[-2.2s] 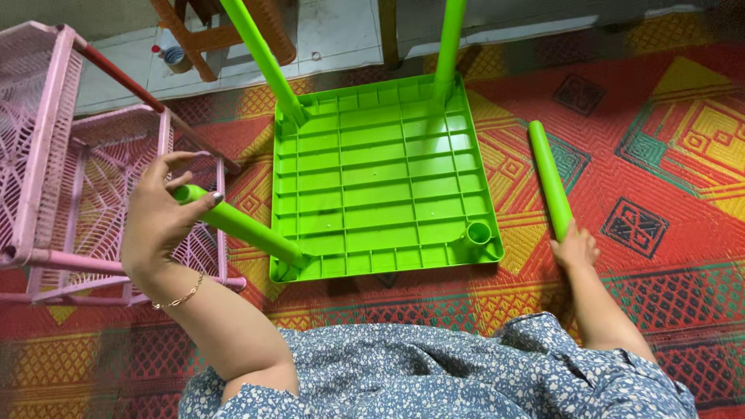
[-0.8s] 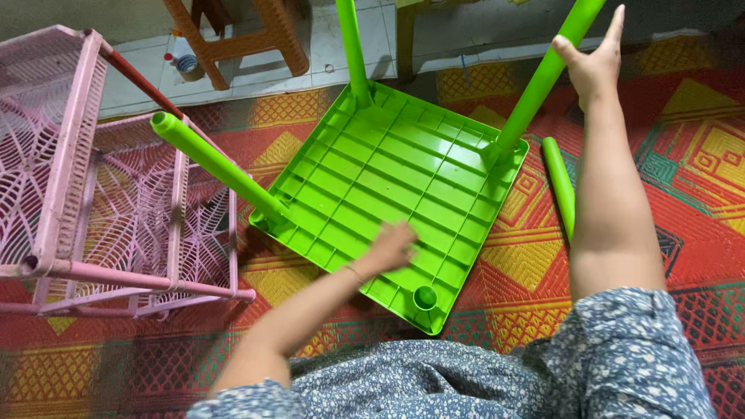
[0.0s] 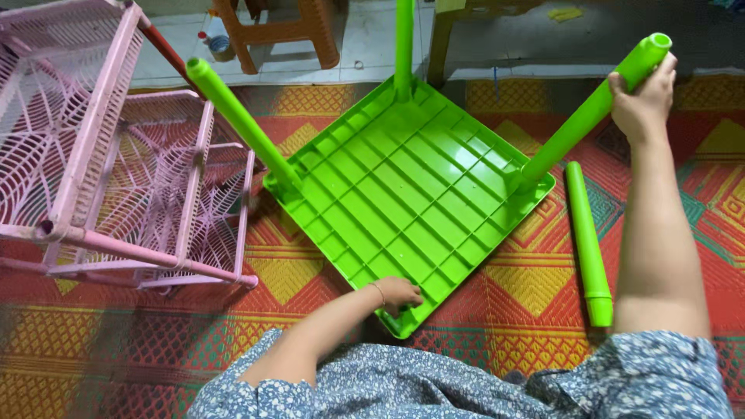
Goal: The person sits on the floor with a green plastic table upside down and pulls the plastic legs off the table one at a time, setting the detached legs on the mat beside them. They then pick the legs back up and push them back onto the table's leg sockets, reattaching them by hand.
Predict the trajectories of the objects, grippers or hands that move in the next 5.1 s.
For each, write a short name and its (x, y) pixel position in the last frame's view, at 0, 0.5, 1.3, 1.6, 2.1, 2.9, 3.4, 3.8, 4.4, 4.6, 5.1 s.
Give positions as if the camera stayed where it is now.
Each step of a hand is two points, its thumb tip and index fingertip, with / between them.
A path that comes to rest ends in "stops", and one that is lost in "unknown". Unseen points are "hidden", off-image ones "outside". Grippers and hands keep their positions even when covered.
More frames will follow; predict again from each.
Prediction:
green plastic tabletop: (407, 198) (403, 205) (401, 176) (387, 191) (387, 191) (387, 191) (387, 191) (387, 191) (387, 191) (387, 191) (387, 202)
green plastic table leg: (594, 111) (590, 194) (549, 199) (531, 225) (527, 234) (525, 160) (524, 171) (627, 230) (610, 240) (619, 249) (619, 249)
left hand: (396, 321)/(418, 309) (360, 304)/(362, 305) (461, 223)/(463, 205) (483, 269)/(491, 233) (481, 286)/(476, 254) (505, 264)/(490, 233) (493, 264)/(481, 248) (465, 288)/(462, 256) (468, 289)/(467, 255) (469, 291)/(468, 256) (456, 314)/(464, 284)
right hand: (610, 80)/(653, 49) (612, 151)/(652, 139) (533, 176)/(548, 173) (507, 209)/(516, 207) (488, 252)/(491, 221) (514, 232)/(513, 191) (518, 273)/(533, 257) (610, 288)/(647, 276) (597, 290)/(623, 266) (535, 274)/(537, 252) (488, 261)/(477, 238)

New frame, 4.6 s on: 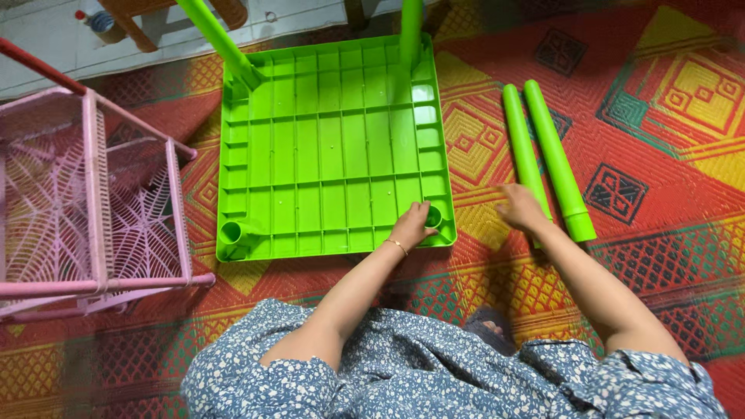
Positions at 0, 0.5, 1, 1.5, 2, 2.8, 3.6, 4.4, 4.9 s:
green plastic tabletop: (333, 151) (334, 162) (366, 176) (356, 152) (353, 143) (337, 145) (329, 159) stops
green plastic table leg: (411, 33) (411, 33) (411, 33) (411, 33) (500, 131) (486, 144) (473, 158) (475, 153) (480, 165)
left hand: (437, 232)/(430, 199) (428, 257)/(432, 227) (376, 309)/(398, 282) (287, 248)/(305, 236) (281, 226)/(290, 214) (454, 215)/(438, 176) (455, 216)/(438, 190) stops
right hand: (495, 202)/(494, 181) (450, 200)/(436, 179) (436, 261)/(435, 254) (371, 260)/(362, 246) (470, 150)/(498, 135) (447, 173)/(457, 170) (449, 209)/(446, 185) (445, 211)/(440, 190) (437, 202)/(464, 177)

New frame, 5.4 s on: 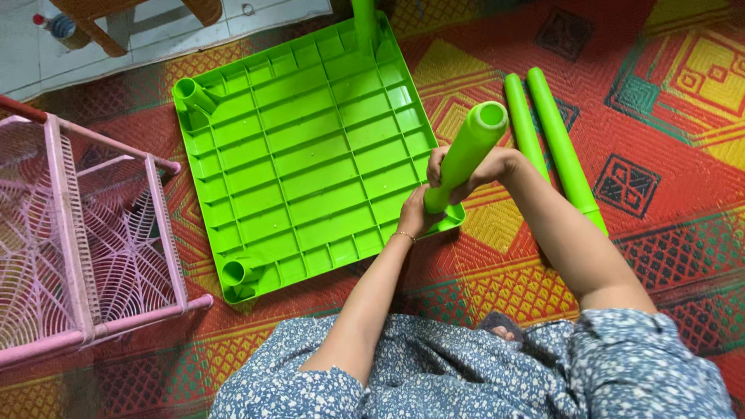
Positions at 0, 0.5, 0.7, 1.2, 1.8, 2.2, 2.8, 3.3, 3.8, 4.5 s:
green plastic tabletop: (314, 161) (314, 157) (321, 164) (315, 164) (320, 170) (327, 171) (327, 171) (327, 171) (325, 171) (307, 142)
green plastic table leg: (463, 157) (462, 160) (468, 153) (472, 168) (482, 201) (476, 123) (516, 147) (503, 168) stops
left hand: (447, 213)/(434, 184) (442, 214)/(427, 188) (448, 212)/(432, 185) (447, 222)/(438, 189) (451, 234)/(441, 203) (455, 238)/(446, 210) (452, 236)/(443, 206) (454, 234)/(446, 203) (440, 253)/(442, 222) (313, 238)/(327, 233)
right hand: (457, 208)/(441, 184) (420, 197)/(429, 192) (445, 206)/(434, 181) (428, 208)/(439, 205) (453, 236)/(434, 216) (467, 165)/(448, 142) (508, 170)/(533, 135) (475, 189)/(457, 168) (454, 208)/(454, 202) (430, 129)/(446, 111)

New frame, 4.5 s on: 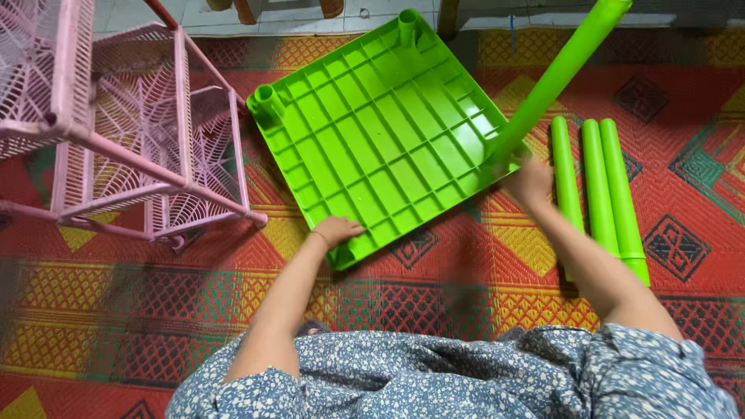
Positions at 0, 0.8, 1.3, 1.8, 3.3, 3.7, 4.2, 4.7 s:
green plastic tabletop: (382, 140) (382, 159) (387, 145) (387, 145) (375, 161) (375, 159) (373, 167) (371, 169)
green plastic table leg: (559, 77) (537, 177) (546, 148) (532, 167) (585, 93) (553, 143) (589, 103) (651, 35)
left hand: (353, 231)/(367, 230) (310, 235)/(315, 235) (332, 210)/(329, 212) (476, 246)/(466, 208) (482, 245)/(477, 213) (480, 243)/(475, 210) (489, 243)/(477, 207) (486, 245)/(475, 212)
right hand: (494, 160)/(513, 147) (497, 189)/(526, 166) (494, 167)/(526, 149) (478, 197)/(486, 195) (512, 216)/(504, 190) (478, 213)/(492, 194) (491, 207)/(505, 181) (511, 192)/(523, 169)

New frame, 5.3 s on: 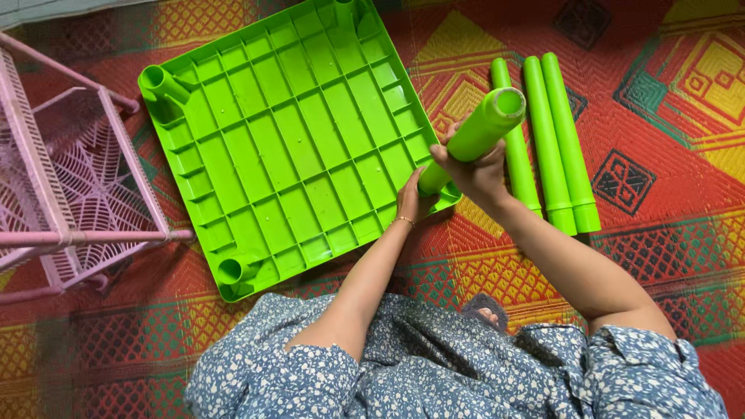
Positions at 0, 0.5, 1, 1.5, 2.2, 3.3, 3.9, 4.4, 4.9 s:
green plastic tabletop: (298, 144) (300, 147) (298, 148) (330, 141) (343, 125) (346, 115) stops
green plastic table leg: (570, 143) (570, 143) (570, 143) (570, 143) (570, 143) (570, 143) (570, 143) (606, 131) (575, 81)
green plastic table leg: (474, 137) (483, 139) (484, 144) (536, 162) (555, 126) (557, 127) (531, 135) (513, 150) (513, 150)
left hand: (440, 195)/(427, 165) (444, 196)/(428, 165) (444, 193)/(425, 161) (466, 210)/(453, 176) (478, 192)/(459, 158) (431, 174)/(414, 148) (355, 183)/(336, 163) (359, 173)/(343, 153) (270, 135)/(265, 114)
right hand: (433, 158)/(453, 142) (461, 182)/(454, 151) (432, 177)/(444, 153) (485, 212)/(474, 188) (471, 181)/(506, 152) (520, 140)/(556, 106) (509, 146)/(530, 125) (574, 173)/(604, 161) (542, 110)/(573, 102)

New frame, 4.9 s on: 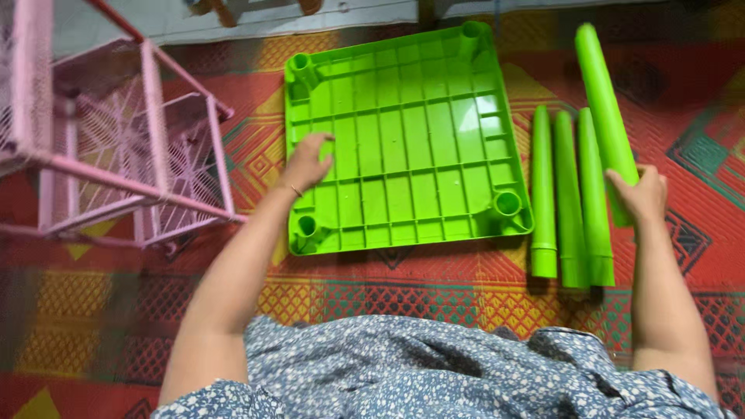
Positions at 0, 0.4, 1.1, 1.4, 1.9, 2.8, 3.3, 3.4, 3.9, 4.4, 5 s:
green plastic table leg: (608, 126) (363, 79) (244, 146) (241, 183) (251, 199) (261, 193) (278, 201) (280, 203) (275, 197) (265, 187) (253, 175)
green plastic table leg: (569, 200) (569, 200) (569, 200) (569, 200) (569, 200) (569, 200) (569, 200) (569, 200) (569, 200) (572, 194) (566, 143)
left hand: (334, 154)/(333, 136) (301, 109)/(288, 84) (321, 108)/(266, 54) (262, 107)/(254, 112) (262, 153)/(260, 156) (268, 169)/(269, 163) (278, 172)/(263, 180) (278, 181)/(263, 185) (267, 148)/(261, 155) (216, 115)/(220, 133) (179, 108)/(181, 110)
right hand: (597, 165)/(632, 160) (411, 89)/(432, 59) (308, 188)/(310, 163) (304, 216)/(305, 193) (294, 224)/(284, 195) (277, 218)/(269, 192) (285, 219)/(286, 199) (282, 214)/(289, 195) (339, 209)/(333, 172) (546, 221)/(563, 203) (557, 179)/(554, 177)

